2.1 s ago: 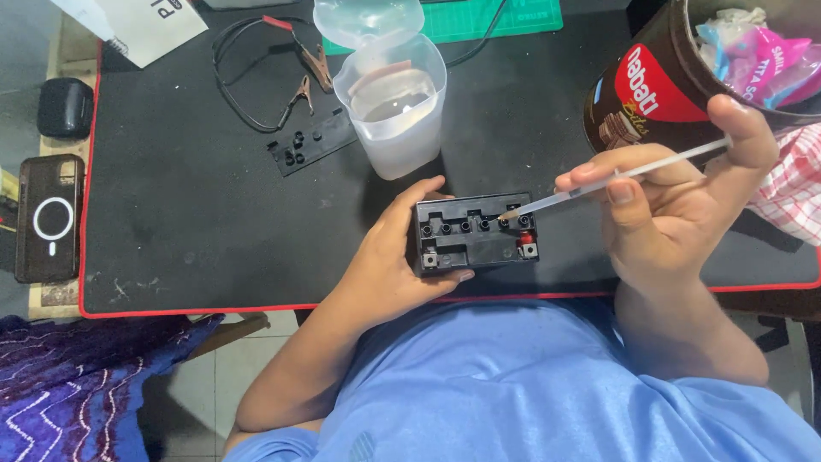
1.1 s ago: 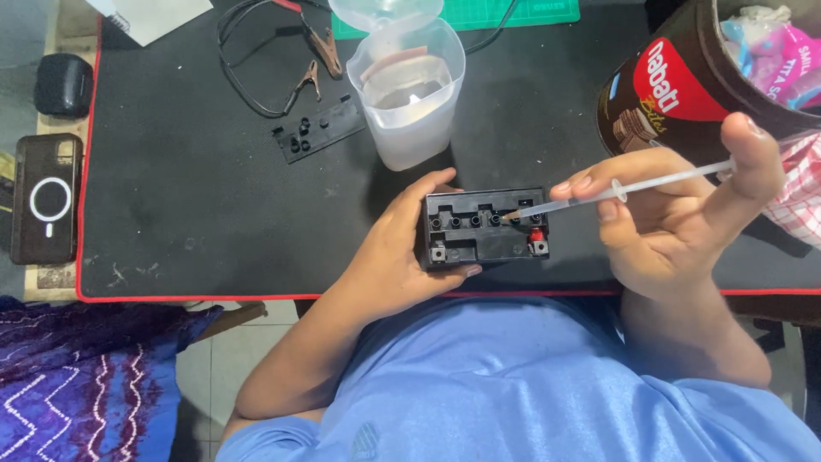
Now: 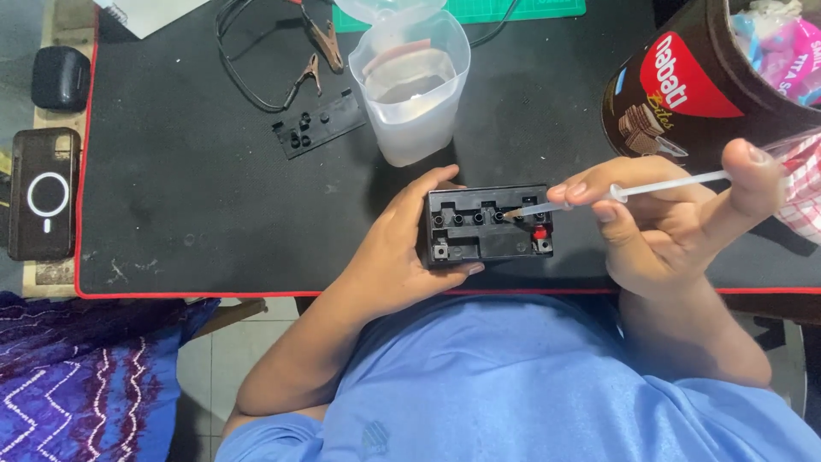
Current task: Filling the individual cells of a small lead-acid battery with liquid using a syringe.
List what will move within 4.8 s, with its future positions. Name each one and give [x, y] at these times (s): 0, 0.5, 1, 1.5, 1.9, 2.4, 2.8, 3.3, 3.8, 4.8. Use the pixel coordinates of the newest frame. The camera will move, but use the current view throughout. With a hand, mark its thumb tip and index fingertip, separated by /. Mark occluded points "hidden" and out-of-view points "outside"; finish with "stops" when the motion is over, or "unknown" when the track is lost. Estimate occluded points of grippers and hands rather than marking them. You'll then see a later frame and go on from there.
thin clear plastic syringe: [597, 196] [595, 202] [591, 202] [584, 205] [580, 205] [568, 210] [571, 212] [586, 199] [691, 170] outside
left hand: [478, 271]/[454, 168] [477, 271]/[454, 171] [477, 271]/[455, 171] [476, 271]/[456, 172] [476, 273]/[455, 173] [476, 272]/[456, 172] [475, 271]/[453, 170] [477, 271]/[451, 166] [415, 275]/[407, 188] outside
right hand: [606, 201]/[735, 159] [605, 202]/[714, 170] [609, 208]/[700, 174] [607, 213]/[670, 173] [600, 210]/[648, 177] [605, 210]/[618, 184] [602, 212]/[633, 184] [625, 201]/[657, 175] [759, 178]/[785, 142] outside

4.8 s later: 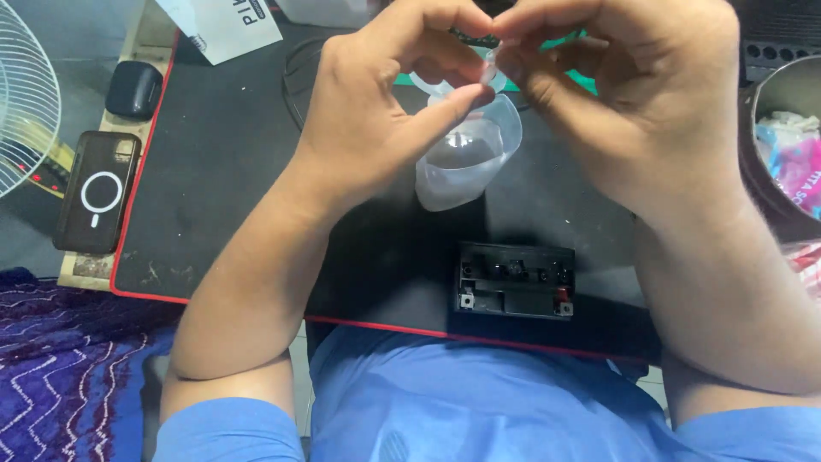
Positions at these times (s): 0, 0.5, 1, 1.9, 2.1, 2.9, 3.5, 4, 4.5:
thin clear plastic syringe: [488, 72] [475, 89] [483, 80] [484, 72] [486, 64] [491, 68] [481, 71] [508, 69] [569, 78]
left hand: [493, 94]/[486, 36] [482, 93]/[470, 41] [487, 99]/[467, 35] [425, 91]/[421, 34] [429, 221]/[423, 189] [489, 325]/[472, 226] [494, 330]/[476, 230] [492, 327]/[478, 236] [492, 326]/[477, 240]
right hand: [501, 57]/[503, 35] [470, 56]/[495, 43] [515, 13]/[547, 2] [479, 78]/[508, 18] [480, 78]/[509, 38] [485, 75]/[521, 1] [475, 82]/[509, 30] [512, 44]/[533, 21] [700, 42]/[633, 77]

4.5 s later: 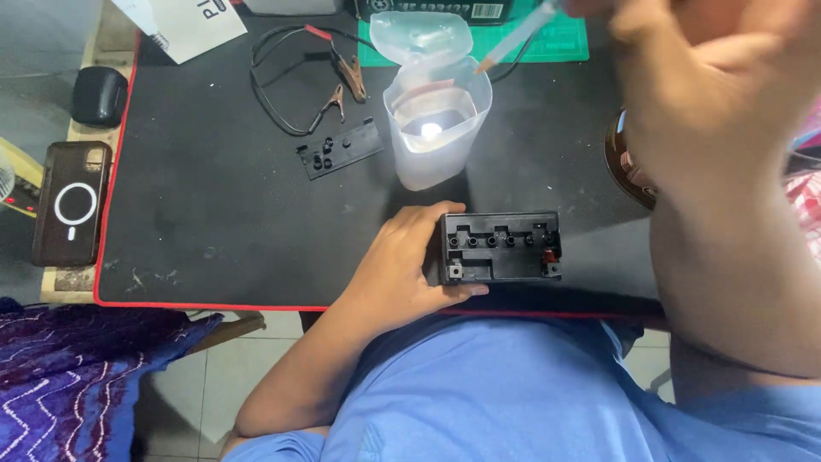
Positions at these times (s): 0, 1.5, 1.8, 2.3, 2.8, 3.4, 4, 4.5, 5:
thin clear plastic syringe: [532, 26] [587, 216] [579, 223] [587, 221] [581, 223] [571, 225] [600, 221] [677, 59] [455, 41]
left hand: [483, 293]/[461, 210] [482, 294]/[461, 207] [483, 294]/[461, 207] [483, 292]/[462, 206] [484, 291]/[460, 207] [483, 292]/[461, 206] [483, 294]/[462, 200] [391, 246]/[361, 212] [446, 39]/outside
right hand: outside/[595, 18] [580, 218]/[677, 189] [579, 226]/[671, 202] [590, 218]/[691, 192] [589, 226]/[664, 194] [586, 224]/[624, 211] [629, 223]/[667, 206] [746, 34]/outside [448, 18]/outside

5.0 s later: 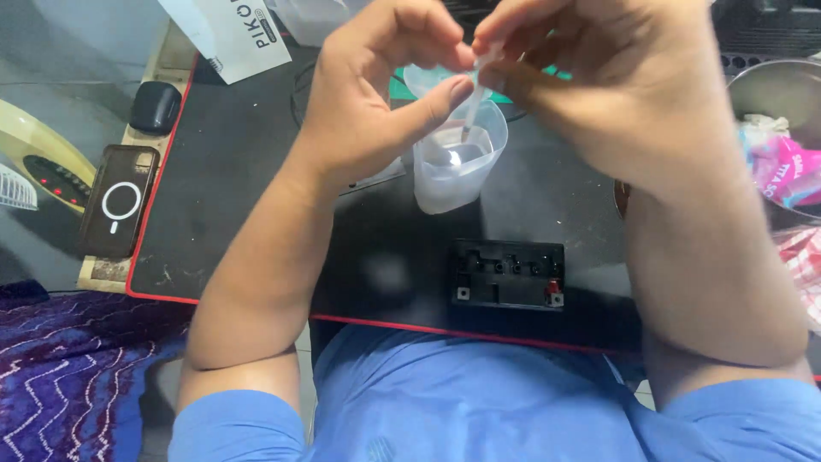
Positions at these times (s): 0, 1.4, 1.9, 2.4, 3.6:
thin clear plastic syringe: [480, 87] hidden [514, 37] [518, 35] [449, 85]
left hand: [472, 85]/[456, 47] [425, 97]/[438, 70] [426, 107]/[441, 78] [423, 111]/[444, 84] [457, 105]/[451, 88]

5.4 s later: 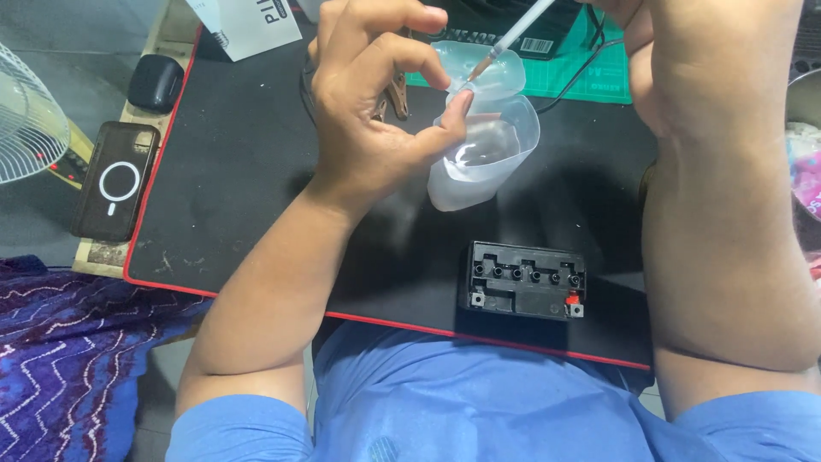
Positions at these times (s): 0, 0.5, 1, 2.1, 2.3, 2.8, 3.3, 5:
thin clear plastic syringe: hidden [515, 23] [544, 27] [576, 58] [585, 56] [574, 67] [520, 81] [486, 75]
left hand: [469, 91]/[435, 86] [462, 80]/[433, 85] [460, 81]/[439, 93] [485, 110]/[450, 84] [452, 121]/[438, 79] [458, 82]/[438, 85] [464, 88]/[473, 75] [480, 99]/[465, 67]

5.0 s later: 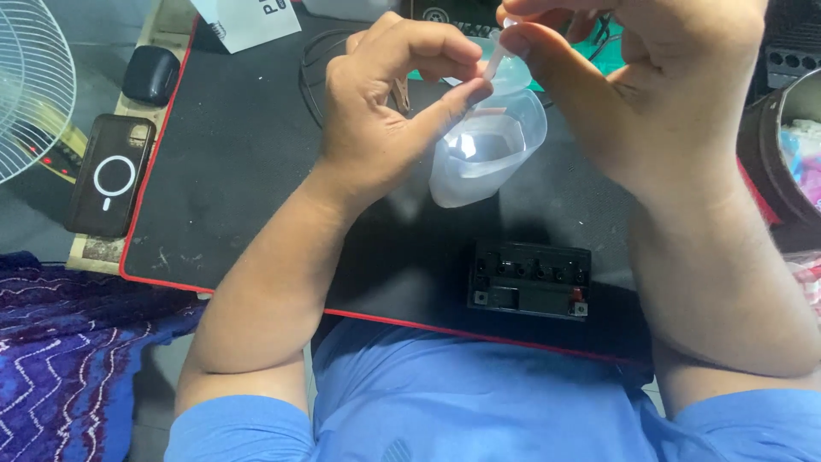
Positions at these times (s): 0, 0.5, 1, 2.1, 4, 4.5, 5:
thin clear plastic syringe: [494, 67] [507, 61] [500, 68] [481, 80] [502, 71] stops
left hand: [488, 92]/[472, 58] [497, 99]/[480, 69] [494, 98]/[478, 62] [482, 93]/[483, 77] [494, 97]/[495, 77] [497, 92]/[499, 85] [499, 94]/[473, 77]

